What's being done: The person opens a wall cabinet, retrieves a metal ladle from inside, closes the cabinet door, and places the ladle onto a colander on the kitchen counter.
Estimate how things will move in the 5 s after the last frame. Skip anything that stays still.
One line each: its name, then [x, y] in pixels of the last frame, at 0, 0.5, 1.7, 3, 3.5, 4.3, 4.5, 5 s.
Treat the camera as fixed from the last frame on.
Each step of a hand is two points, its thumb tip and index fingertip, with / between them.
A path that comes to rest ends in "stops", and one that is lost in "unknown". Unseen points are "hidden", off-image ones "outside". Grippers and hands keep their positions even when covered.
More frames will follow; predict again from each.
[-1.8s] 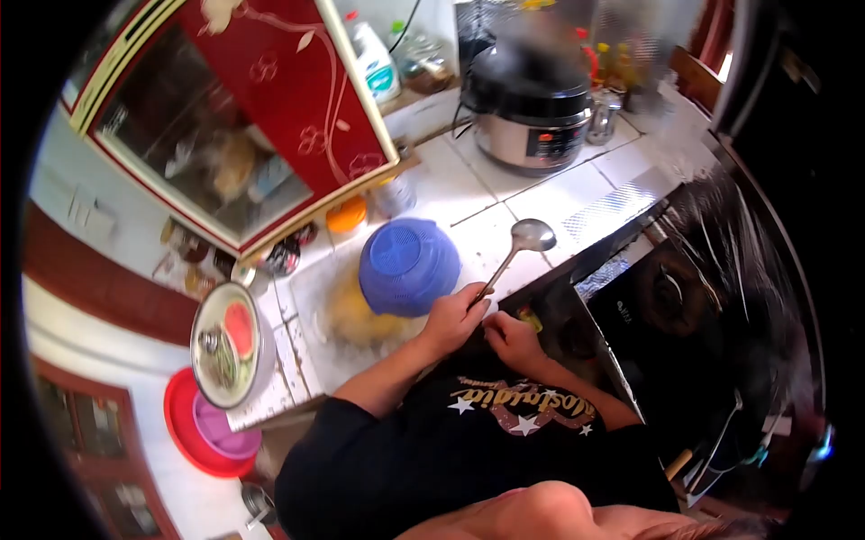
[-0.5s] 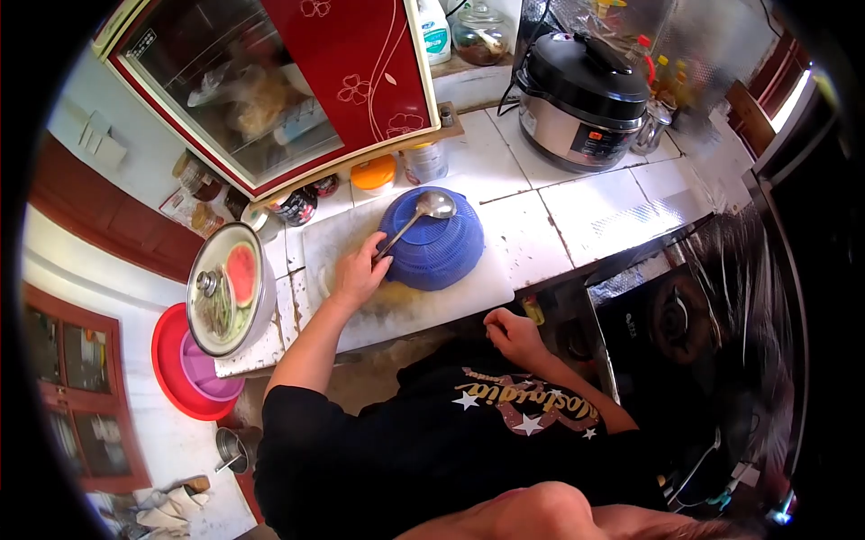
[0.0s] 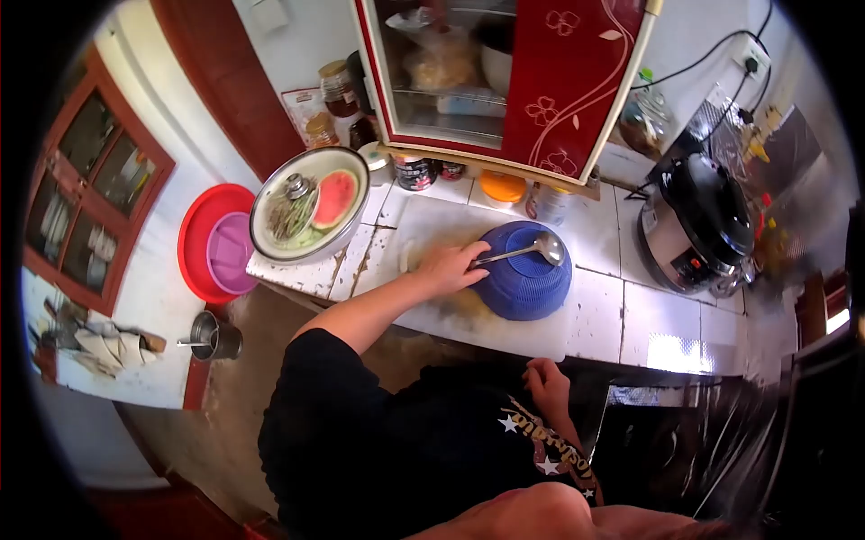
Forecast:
metal ladle: [522, 251] [522, 252] [500, 251] stops
left hand: [483, 274]/[486, 249] [484, 274]/[486, 249] [517, 347]/[519, 343] [446, 361]/[445, 358] [429, 360]/[430, 355] unknown
right hand: [533, 370]/[531, 366] [531, 366]/[529, 363] [534, 368]/[535, 364] [532, 367]/[535, 366] [531, 368]/[534, 364] [573, 377]/[596, 352] [572, 380]/[593, 353] [533, 433]/[540, 430]

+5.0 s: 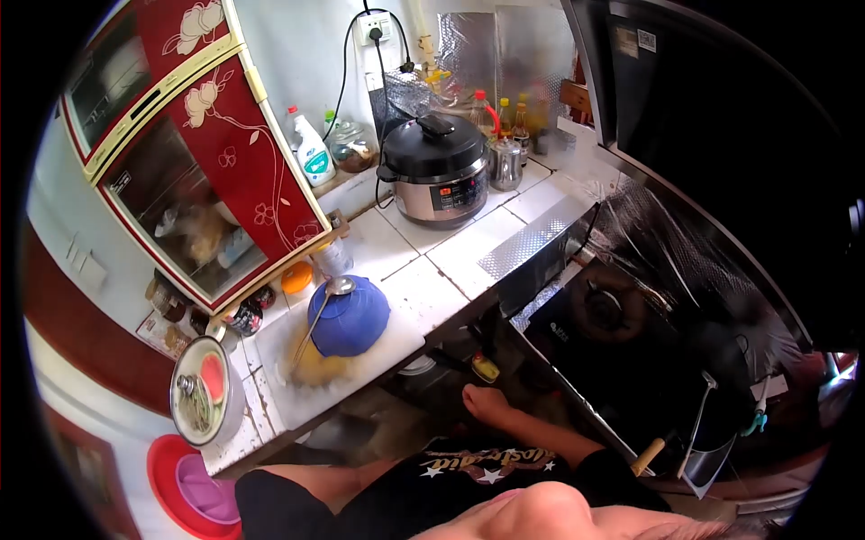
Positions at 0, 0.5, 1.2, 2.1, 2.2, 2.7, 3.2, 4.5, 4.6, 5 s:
right hand: [464, 401]/[467, 394] [462, 451]/[471, 447] [461, 464]/[468, 458] [463, 465]/[468, 459] [464, 456]/[468, 450] [463, 344]/[463, 340] [444, 324]/[446, 322] stops

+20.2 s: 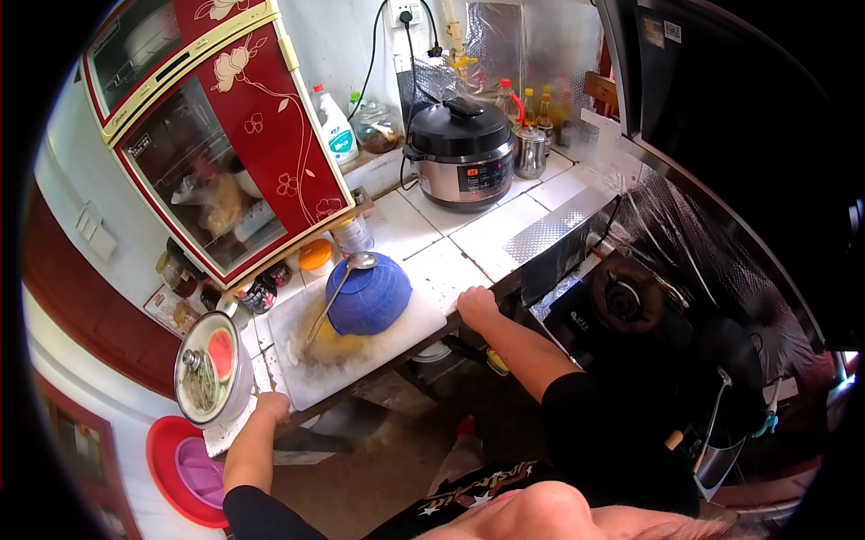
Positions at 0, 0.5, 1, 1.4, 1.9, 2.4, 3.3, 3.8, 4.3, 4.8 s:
right hand: [466, 304]/[468, 303] [466, 305]/[468, 303] [466, 305]/[468, 304] [468, 305]/[470, 303] [469, 308]/[469, 304] [429, 175]/[432, 171] [384, 123]/[386, 127] [405, 135]/[409, 132] [403, 136]/[408, 130] [381, 214]/[377, 214]

